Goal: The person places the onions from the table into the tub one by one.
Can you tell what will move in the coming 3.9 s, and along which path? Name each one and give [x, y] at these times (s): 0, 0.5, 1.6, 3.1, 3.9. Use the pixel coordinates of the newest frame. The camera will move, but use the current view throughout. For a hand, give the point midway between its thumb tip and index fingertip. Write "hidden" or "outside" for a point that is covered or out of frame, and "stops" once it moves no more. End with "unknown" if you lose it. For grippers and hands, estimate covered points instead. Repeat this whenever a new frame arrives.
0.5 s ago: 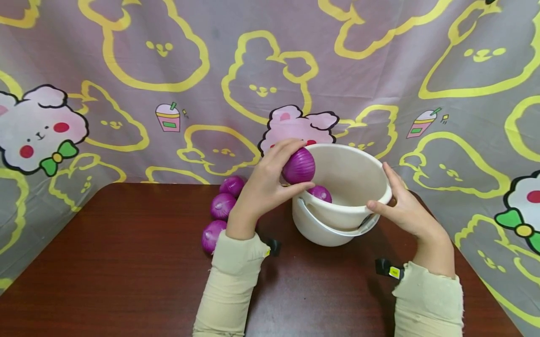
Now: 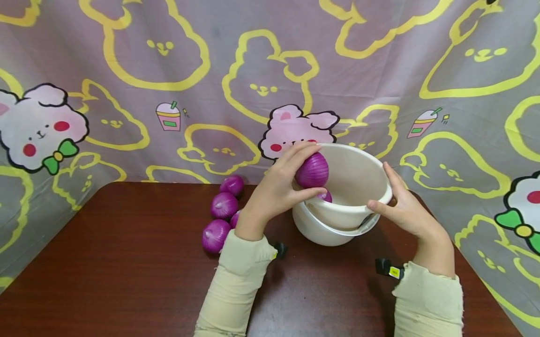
purple onion: [312, 170] [316, 174] [342, 197] stops
left hand: [324, 171] [327, 174] [327, 178] [276, 172] [241, 190]

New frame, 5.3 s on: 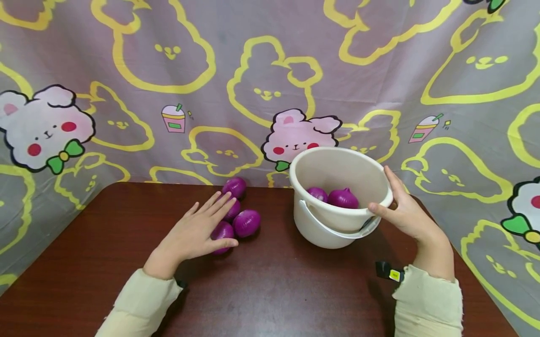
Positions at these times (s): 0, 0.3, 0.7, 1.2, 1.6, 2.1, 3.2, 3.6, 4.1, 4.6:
purple onion: [222, 237] [222, 237] [222, 237] [222, 237] [220, 238] [220, 238] [217, 237] [216, 235] [213, 231] [209, 225]
left hand: [236, 221] [237, 225] [235, 230] [232, 235] [229, 237] [229, 238] [227, 238] [225, 236] [222, 232] [217, 226]

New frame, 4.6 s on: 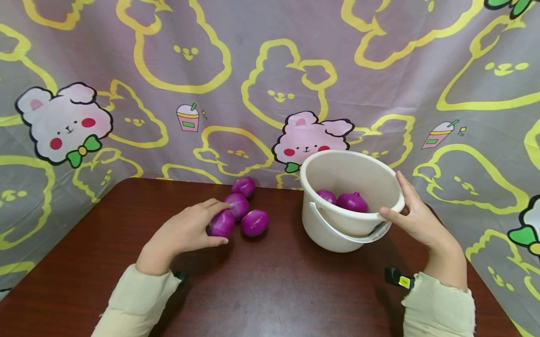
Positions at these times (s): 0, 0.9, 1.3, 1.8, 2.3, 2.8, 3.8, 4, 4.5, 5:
purple onion: [221, 223] [217, 216] [217, 212] [225, 204] [232, 198] [245, 189] [288, 177] [296, 177] [312, 176] [325, 177]
left hand: [228, 224] [224, 217] [226, 213] [233, 206] [242, 200] [255, 192] [300, 179] [309, 179] [323, 178] [336, 180]

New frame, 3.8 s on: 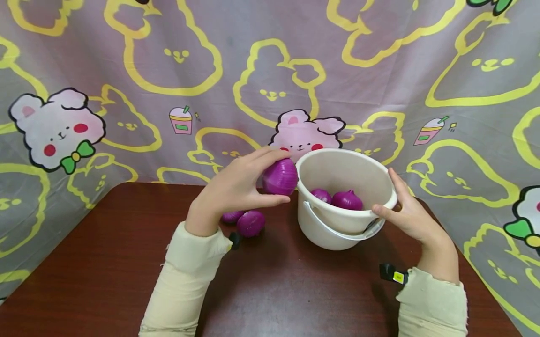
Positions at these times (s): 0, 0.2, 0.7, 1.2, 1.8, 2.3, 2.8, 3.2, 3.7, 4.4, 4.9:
purple onion: [280, 177] [288, 177] [304, 175] [318, 176] [329, 179] [336, 184] [348, 194] [358, 203] stops
left hand: [292, 178] [301, 178] [315, 177] [328, 178] [338, 181] [345, 184] [343, 184] [341, 187] [324, 188] [303, 178] [282, 171]

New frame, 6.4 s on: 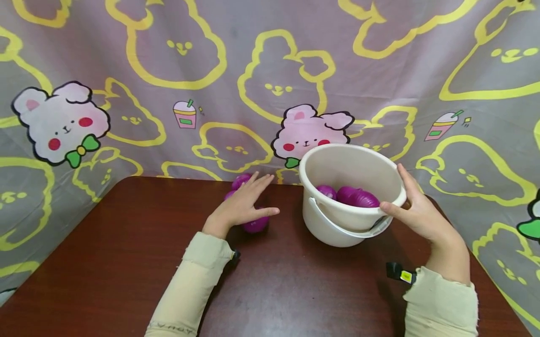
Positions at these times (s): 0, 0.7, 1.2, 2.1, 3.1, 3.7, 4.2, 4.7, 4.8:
purple onion: [256, 222] [256, 222] [256, 222] [260, 219] [254, 217] [252, 215] [248, 213] stops
left hand: [275, 194] [279, 204] [274, 211] [267, 218] [264, 220] [262, 218] [260, 214] stops

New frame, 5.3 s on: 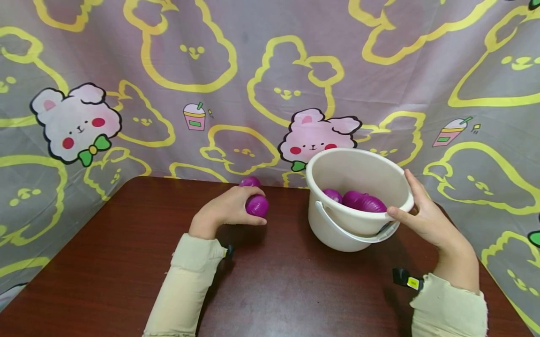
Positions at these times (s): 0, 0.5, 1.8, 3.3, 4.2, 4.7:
purple onion: [257, 206] [258, 206] [263, 204] [284, 201] [311, 187] [328, 185]
left hand: [264, 211] [266, 210] [274, 208] [297, 205] [326, 191] [344, 189]

